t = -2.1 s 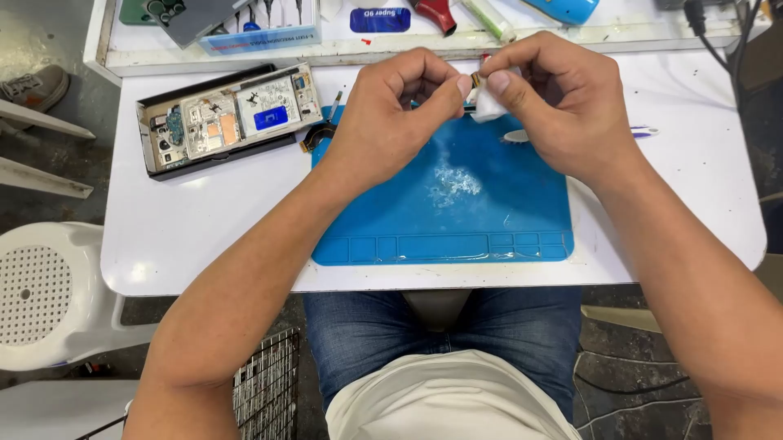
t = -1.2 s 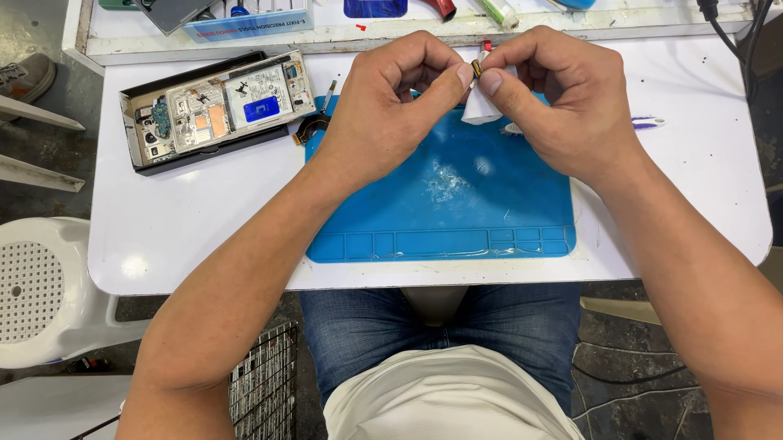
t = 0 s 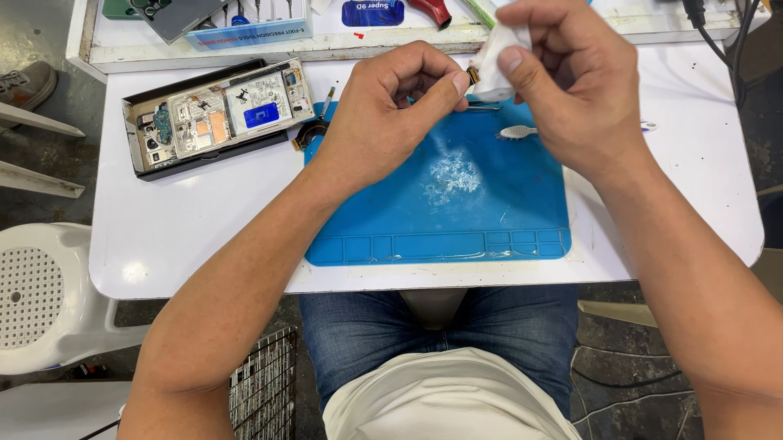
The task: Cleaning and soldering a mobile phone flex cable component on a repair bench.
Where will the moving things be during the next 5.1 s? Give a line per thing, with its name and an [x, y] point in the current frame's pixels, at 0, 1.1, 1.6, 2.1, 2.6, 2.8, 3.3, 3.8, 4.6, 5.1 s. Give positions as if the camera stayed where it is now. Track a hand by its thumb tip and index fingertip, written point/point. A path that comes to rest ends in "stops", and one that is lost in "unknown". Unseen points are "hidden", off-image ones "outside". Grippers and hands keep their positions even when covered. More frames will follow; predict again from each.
black flex cable: [472, 76] hidden hidden hidden hidden hidden hidden hidden [464, 94] [472, 89]
white cleaning wipe: [495, 64] [472, 114] [471, 119] [468, 126] [469, 123] [464, 120] [465, 123] [465, 128] [482, 111] [485, 125]
left hand: [461, 81]/[464, 93] [463, 92]/[466, 98] [464, 101]/[475, 101] [462, 107]/[474, 113] [463, 101]/[473, 108] [461, 93]/[471, 102] [461, 103]/[469, 109] [459, 107]/[470, 112] [460, 93]/[470, 97] [469, 97]/[465, 91]
right hand: [504, 49]/[505, 17] [478, 90]/[480, 82] [476, 95]/[480, 84] [475, 102]/[478, 94] [476, 96]/[482, 91] [475, 93]/[476, 89] [473, 97]/[478, 95] [473, 100]/[478, 99] [487, 83]/[485, 76] [483, 78]/[486, 94]

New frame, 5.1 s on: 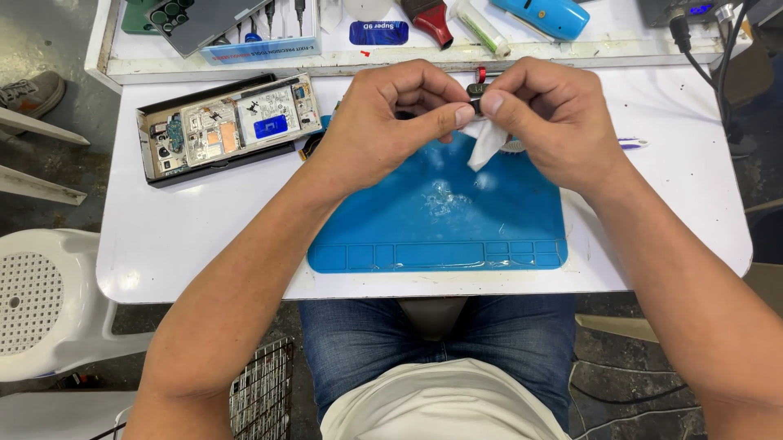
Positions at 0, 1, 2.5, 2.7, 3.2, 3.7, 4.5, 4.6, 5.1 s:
black flex cable: [475, 106] [458, 112] [448, 205] [448, 212] [448, 212] [450, 205] [452, 196] [465, 181] hidden
white cleaning wipe: [486, 141] [493, 74] [529, 134] [517, 158] [515, 167] [540, 191] [512, 175] [504, 171] [477, 176]
left hand: [472, 114]/[468, 109] [457, 89]/[458, 79] [466, 179]/[456, 165] [527, 167]/[526, 132] [524, 137]/[538, 129] [520, 204]/[527, 167] [449, 198]/[448, 174] [459, 203]/[455, 181] [460, 211]/[455, 187]
right hand: [485, 97]/[487, 112] [509, 71]/[514, 44] [534, 145]/[538, 93] [520, 160]/[530, 142] [543, 155]/[514, 130] [566, 188]/[535, 180] [511, 187]/[503, 188] [505, 187]/[493, 177] [486, 196]/[471, 179]

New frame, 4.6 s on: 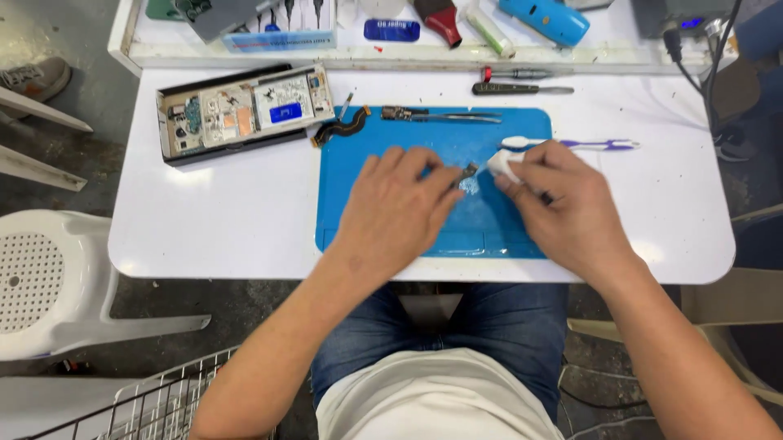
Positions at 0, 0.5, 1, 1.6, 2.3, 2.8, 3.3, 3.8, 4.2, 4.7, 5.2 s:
black flex cable: [466, 172] hidden hidden [449, 185] [447, 182] [437, 197] [447, 182] [447, 184] [453, 180] [458, 182] [446, 175]
white cleaning wipe: [503, 165] [478, 171] [475, 167] [481, 171] [449, 204] [454, 192] [470, 171] [472, 172] [528, 174] [533, 159] [533, 159]
left hand: [460, 194]/[456, 173] [460, 201]/[457, 178] [459, 200]/[454, 178] [454, 232]/[441, 209] [437, 219]/[420, 196] [427, 218]/[412, 189] [446, 227]/[440, 199] [441, 227]/[442, 194] [437, 224]/[442, 195] [443, 202]/[426, 206] [421, 175]/[422, 181]
right hand: [503, 180]/[493, 170] [485, 189]/[472, 173] [482, 185]/[468, 168] [487, 191]/[475, 174] [458, 223]/[449, 217] [461, 218]/[454, 209] [477, 188]/[466, 177] [484, 188]/[471, 180] [535, 157]/[520, 155] [546, 147]/[531, 148] [544, 149]/[531, 144]

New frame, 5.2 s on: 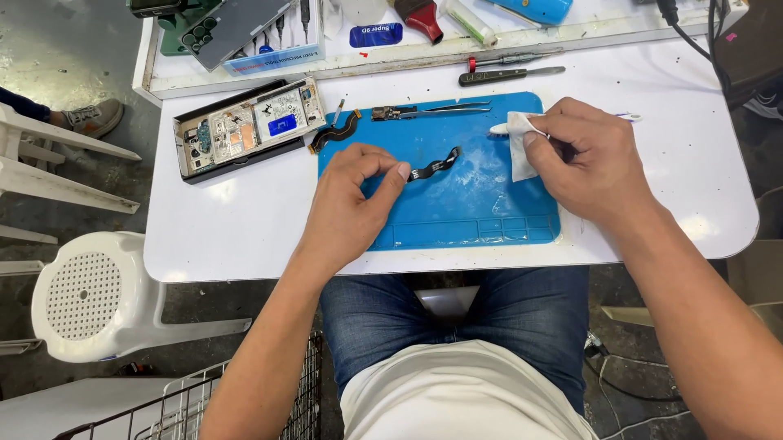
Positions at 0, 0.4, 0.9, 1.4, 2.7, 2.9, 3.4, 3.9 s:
black flex cable: [432, 169] [426, 172] [404, 174] [362, 163] [432, 157] [433, 157] [440, 151] [440, 151]
white cleaning wipe: [524, 144] [468, 162] [424, 178] [504, 140] [540, 167] stops
metal tweezers: [445, 110] [445, 110] [445, 110] [445, 110] [445, 110] [445, 110] [445, 110] [467, 98]
left hand: [405, 171]/[411, 176] [401, 175]/[396, 180] [395, 179]/[392, 192] [371, 164]/[374, 173] [416, 183]/[417, 160] [413, 180]/[417, 160] [426, 105]/[420, 109] [453, 103]/[449, 99]
right hand: [531, 132]/[518, 129] [476, 181]/[470, 176] [437, 192]/[426, 186] [512, 135]/[497, 129] [557, 119]/[554, 121] [550, 113]/[550, 114] [541, 66]/[539, 67] [540, 59]/[544, 71]

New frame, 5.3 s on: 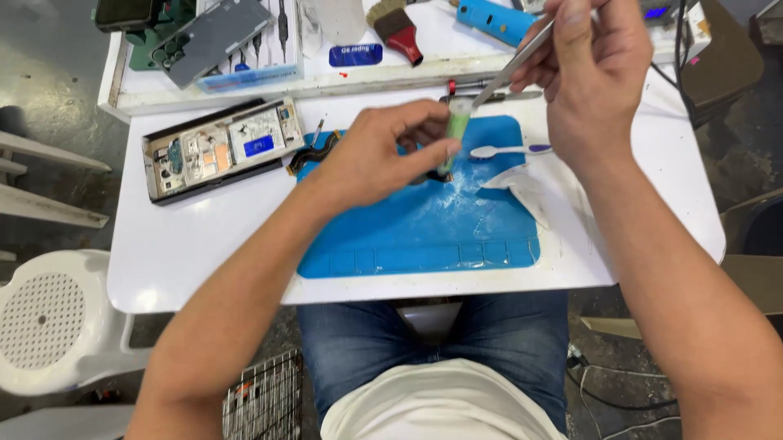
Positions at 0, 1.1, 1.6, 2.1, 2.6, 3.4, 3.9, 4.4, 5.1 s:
metal tweezers: [514, 64] [467, 98] [465, 100] [464, 99] [462, 101] [463, 99] [463, 99] [464, 96] [534, 30]
green flux syringe: [455, 132] [458, 140] [456, 142] [455, 144] [454, 144] [454, 142] [454, 140] [453, 138] [411, 88]
left hand: [454, 149]/[464, 134] [456, 152]/[463, 132] [455, 152]/[461, 139] [455, 152]/[461, 138] [454, 153]/[461, 137] [453, 149]/[460, 135] [452, 148]/[459, 134] [452, 146]/[460, 129] [419, 93]/[414, 68]
right hand: [571, 6]/[552, 12] [470, 73]/[469, 78] [465, 76]/[464, 80] [461, 77]/[464, 84] [461, 78]/[464, 85] [461, 77]/[463, 82] [462, 76]/[466, 82] [462, 75]/[466, 82] outside/[580, 6]

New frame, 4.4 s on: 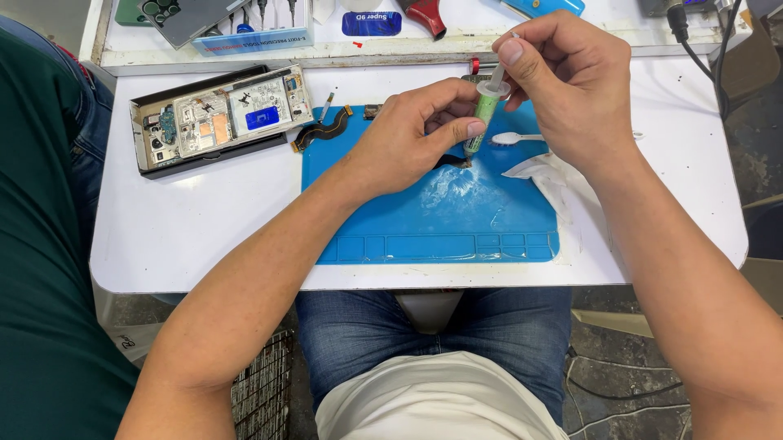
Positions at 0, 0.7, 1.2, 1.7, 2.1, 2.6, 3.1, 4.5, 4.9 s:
white and purple toothbrush: [524, 137] [524, 137] [524, 137] [524, 137] [524, 137] [524, 137] [585, 143] [529, 88] [529, 88]
metal tweezers: [499, 71] outside [550, 10] [521, 20] [502, 26] stops
green flux syringe: [482, 117] [439, 59] [451, 45] [461, 32] [469, 23] stops
soldering iron: hidden hidden hidden hidden outside outside [779, 38] [673, 53] [706, 44]
left hand: [483, 125]/[491, 107] [451, 63]/[445, 35] [476, 8]/outside [459, 46]/[455, 19] [467, 119]/[475, 100] [447, 176]/[453, 164] [513, 148]/[517, 133] [445, 166]/[442, 170] [451, 166]/[459, 153]
right hand: [503, 45]/[502, 54] outside [537, 40]/[533, 29] [551, 17]/[545, 11] outside outside outside [644, 4]/[637, 33] outside/[649, 27]

